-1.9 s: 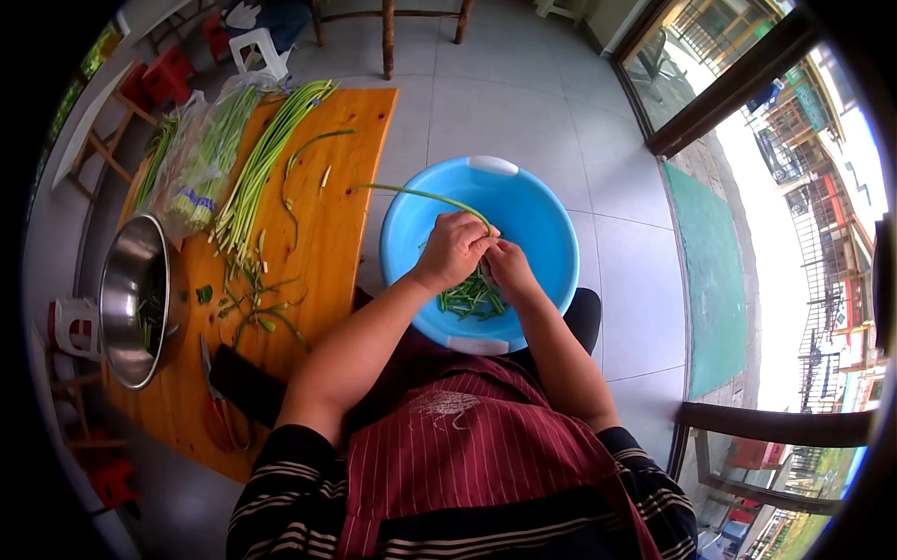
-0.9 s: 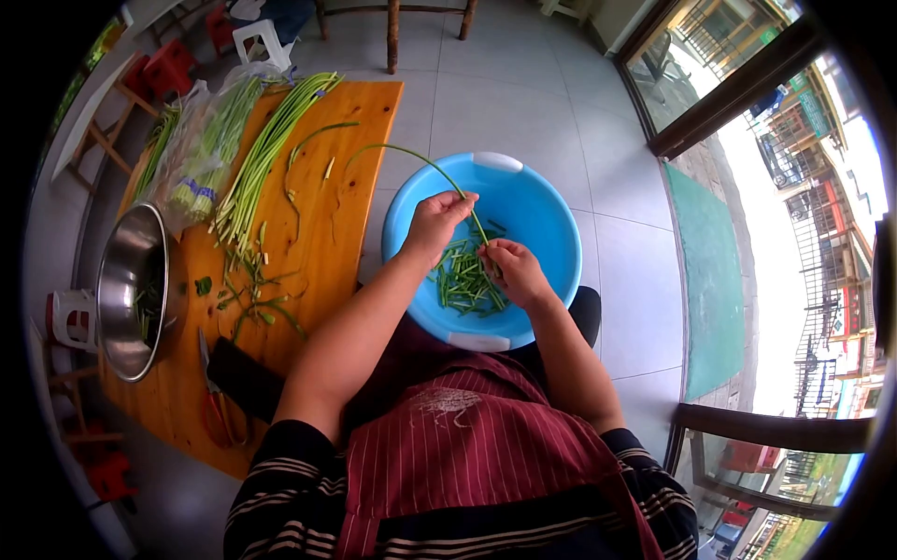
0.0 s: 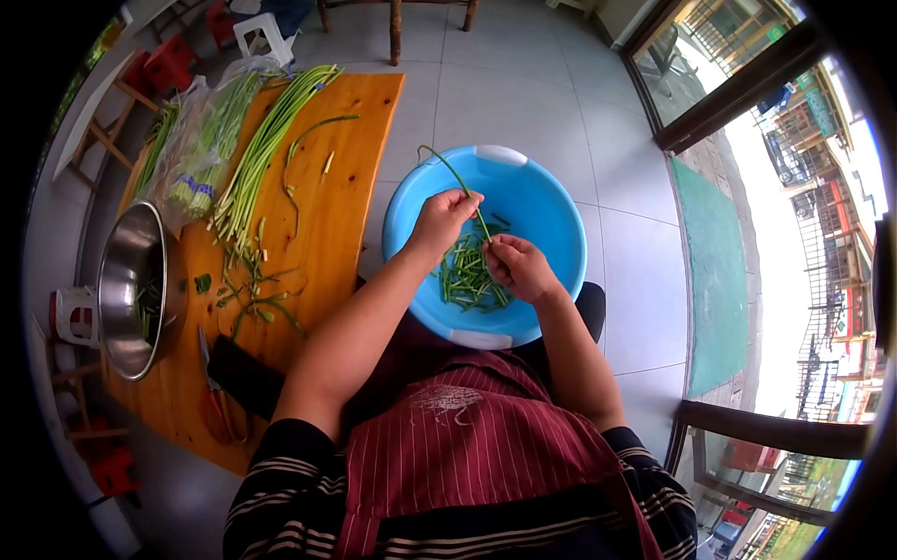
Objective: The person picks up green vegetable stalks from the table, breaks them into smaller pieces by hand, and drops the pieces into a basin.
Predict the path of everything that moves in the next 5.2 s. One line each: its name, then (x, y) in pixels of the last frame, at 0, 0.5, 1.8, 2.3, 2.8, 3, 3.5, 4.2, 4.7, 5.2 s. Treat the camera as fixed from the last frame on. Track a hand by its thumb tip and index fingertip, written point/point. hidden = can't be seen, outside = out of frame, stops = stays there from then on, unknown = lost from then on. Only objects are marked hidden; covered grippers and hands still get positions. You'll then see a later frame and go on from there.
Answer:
long green garlic scape: (455, 172) (482, 192) (463, 191) (462, 181) (443, 177) (470, 194) (479, 185) (456, 198) (479, 199) (477, 204)
left hand: (481, 202)/(487, 207) (496, 221)/(498, 225) (485, 211)/(488, 217) (489, 210)/(493, 211) (451, 183)/(458, 192) (481, 208)/(486, 214) (497, 224)/(494, 222) (454, 186)/(460, 191) (491, 216)/(498, 221) (477, 199)/(483, 201)
right hand: (494, 242)/(484, 250) (503, 244)/(494, 244) (497, 240)/(488, 246) (493, 241)/(487, 247) (504, 252)/(496, 259) (499, 231)/(489, 238) (485, 241)/(482, 248) (484, 276)/(481, 277) (492, 235)/(476, 239) (498, 236)/(484, 244)

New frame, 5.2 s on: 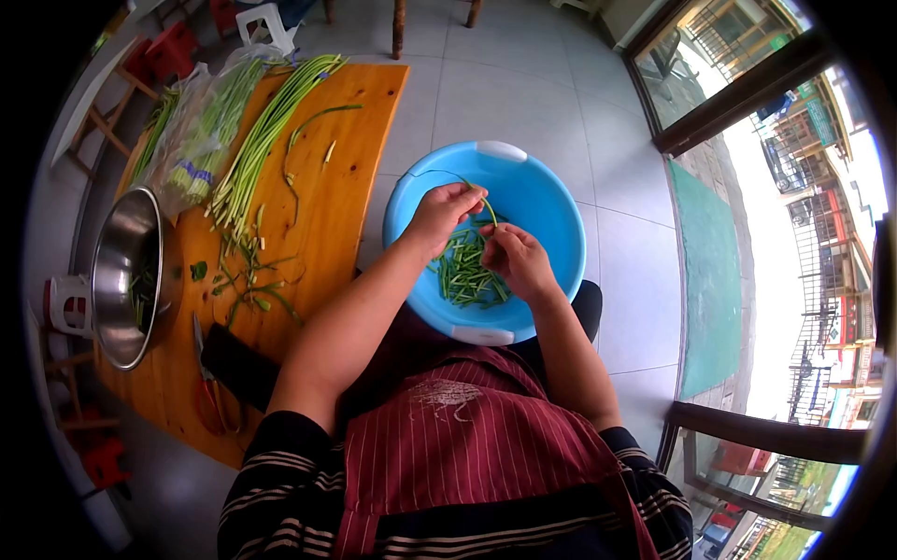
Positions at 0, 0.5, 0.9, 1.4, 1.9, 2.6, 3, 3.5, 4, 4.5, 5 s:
long green garlic scape: (479, 197) (493, 241) (475, 199) (477, 192) (490, 215) (397, 186) hidden hidden hidden hidden hidden
long green garlic scape: hidden hidden hidden hidden hidden hidden hidden hidden hidden (236, 173) (275, 131)
thin curved garlic scape trimming: (299, 127) (299, 127) (299, 127) (299, 127) (299, 127) (299, 127) (306, 130) (272, 219) hidden hidden hidden
left hand: (479, 192)/(485, 194) (509, 239)/(514, 235) (478, 200)/(483, 205) (491, 201)/(493, 203) (499, 229)/(501, 232) (494, 222)/(491, 214) (502, 225)/(505, 202) (480, 230)/(480, 226) (463, 223)/(476, 219) (502, 214)/(502, 190) (490, 210)/(493, 203)
right hand: (499, 229)/(485, 237) (500, 227)/(490, 235) (493, 245)/(490, 249) (517, 214)/(504, 217) (507, 240)/(500, 232) (410, 191)/(407, 183) (329, 131)/(320, 113) (264, 225)/(255, 216) (239, 196)/(230, 194) (239, 172)/(239, 165) (307, 114)/(298, 106)

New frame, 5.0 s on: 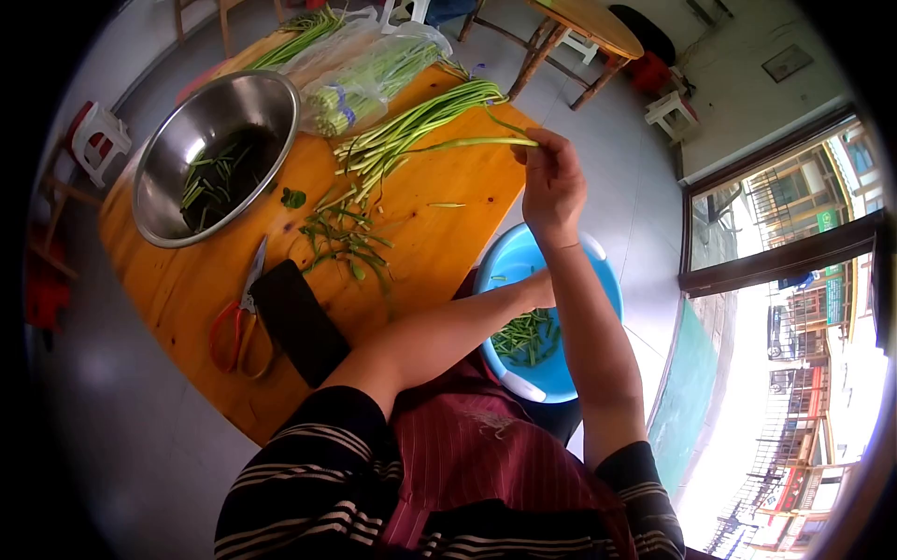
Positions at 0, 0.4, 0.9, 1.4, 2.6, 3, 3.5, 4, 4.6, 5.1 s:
long green garlic scape: (498, 140) (573, 240) (559, 248) (558, 244) (534, 225) (521, 213) (515, 234) (527, 227) (545, 223) (545, 223)
garlic scape bud tip: hidden hidden hidden hidden (562, 321) (536, 300) (494, 267) stops
left hand: (592, 292)/(592, 287) (581, 262)/(595, 259) (580, 261)/(584, 264) (582, 259)/(586, 258) (578, 294)/(576, 300) (579, 290)/(575, 293) (583, 288)/(578, 287) (575, 253)/(578, 251) (584, 256)/(589, 257) (584, 279)/(585, 277)
right hand: (535, 149)/(532, 138) (611, 283)/(610, 271) (588, 335)/(575, 328) (568, 328)/(560, 325) (567, 331)/(570, 326) (495, 275)/(498, 258) (587, 281)/(583, 276) (584, 298)/(577, 296) (575, 311)/(577, 305) (576, 315)/(564, 309)

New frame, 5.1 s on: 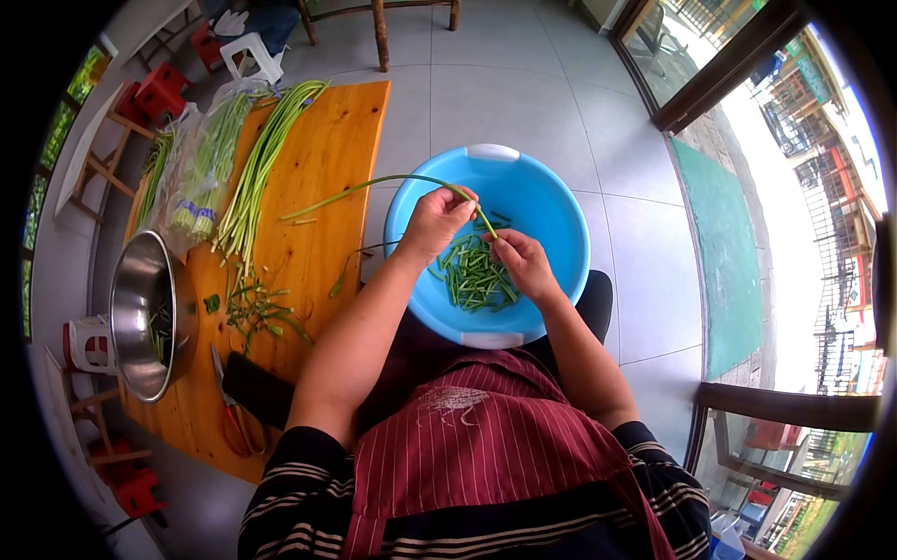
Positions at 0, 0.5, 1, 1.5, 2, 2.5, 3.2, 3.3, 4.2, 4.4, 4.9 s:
long green garlic scape: (398, 176) (393, 182) (410, 208) (386, 190) (394, 186) (384, 188) (373, 189) (373, 189) (388, 188) (392, 182) (404, 260)
garlic scape bud tip: (349, 259) (349, 259) (349, 259) (349, 259) (349, 259) (349, 259) (298, 274) (266, 289) (277, 265) stops
left hand: (472, 203)/(476, 200) (471, 200)/(474, 199) (494, 231)/(499, 226) (455, 192)/(456, 194) (476, 206)/(479, 202) (471, 201)/(474, 204) (472, 201)/(474, 206) (471, 200)/(473, 206) (471, 200)/(477, 202) (463, 191)/(468, 194) (492, 219)/(494, 211)
right hand: (497, 241)/(485, 242) (491, 238)/(479, 243) (496, 227)/(492, 238) (488, 236)/(481, 238) (508, 213)/(499, 214) (395, 248)/(392, 240) (324, 287)/(313, 280) (301, 292)/(292, 285) (490, 227)/(480, 235) (489, 225)/(482, 235) (496, 212)/(490, 217)

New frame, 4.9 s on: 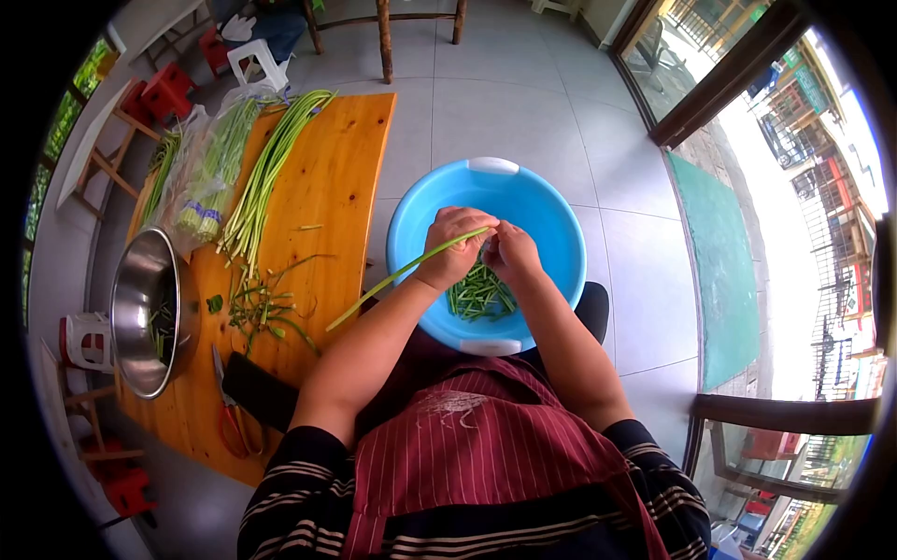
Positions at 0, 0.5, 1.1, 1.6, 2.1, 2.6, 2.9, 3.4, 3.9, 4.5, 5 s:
long green garlic scape: (406, 267) (398, 204) (399, 191) (399, 189) (401, 204) (443, 191) (455, 171) (456, 176) (457, 186) (487, 202) (445, 186)
left hand: (492, 229)/(494, 221) (461, 207)/(469, 212) (458, 202)/(466, 205) (464, 202)/(471, 206) (477, 214)/(481, 212) (477, 221)/(482, 230) (456, 204)/(462, 219) (486, 229)/(493, 230) (498, 233)/(500, 247) (477, 216)/(490, 220) (491, 231)/(492, 227)
right hand: (496, 222)/(490, 227) (504, 239)/(503, 242) (476, 263)/(478, 268) (505, 235)/(495, 231) (485, 229)/(486, 232) (492, 246)/(492, 249) (504, 268)/(504, 280) (315, 272)/(306, 252) (494, 232)/(488, 223) (495, 257)/(489, 269) (495, 253)/(487, 261)

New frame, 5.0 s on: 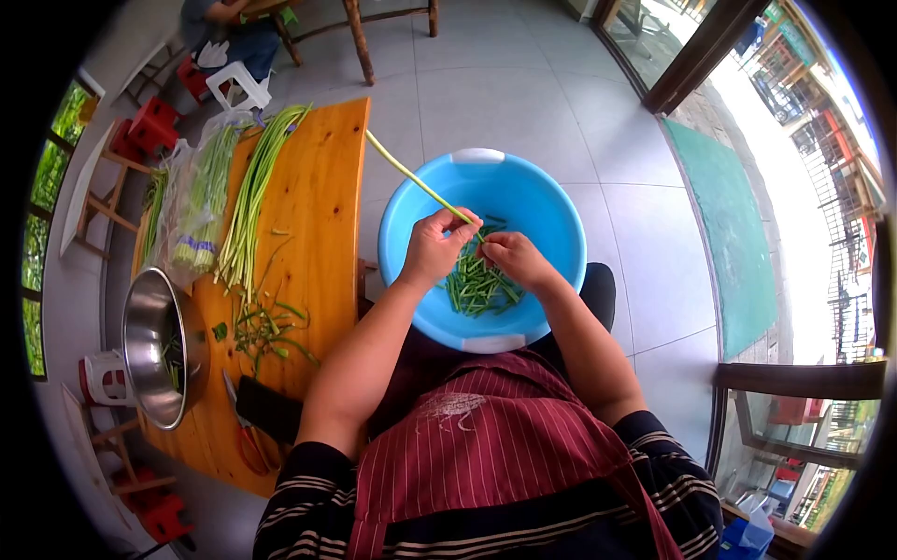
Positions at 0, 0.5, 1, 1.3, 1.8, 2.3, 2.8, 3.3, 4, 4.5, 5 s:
long green garlic scape: (425, 186) (426, 180) (451, 200) (442, 193) (521, 273) (419, 184) (447, 196) (500, 229) (468, 224) (479, 234) (480, 234)
left hand: (476, 227)/(477, 223) (457, 210)/(460, 212) (468, 220)/(471, 222) (469, 222)/(475, 220) (495, 249)/(501, 244) (427, 195)/(436, 199) (460, 214)/(468, 211) (501, 256)/(505, 246) (466, 214)/(470, 212) (477, 225)/(477, 209) (479, 230)/(479, 223)
right hand: (486, 248)/(480, 257) (484, 265)/(479, 272) (496, 232)/(483, 237) (483, 239)/(473, 249) (486, 238)/(476, 244) (487, 255)/(478, 258) (483, 245)/(473, 255) (495, 254)/(486, 256) (483, 257)/(476, 263) (492, 242)/(482, 246) (485, 244)/(478, 253)

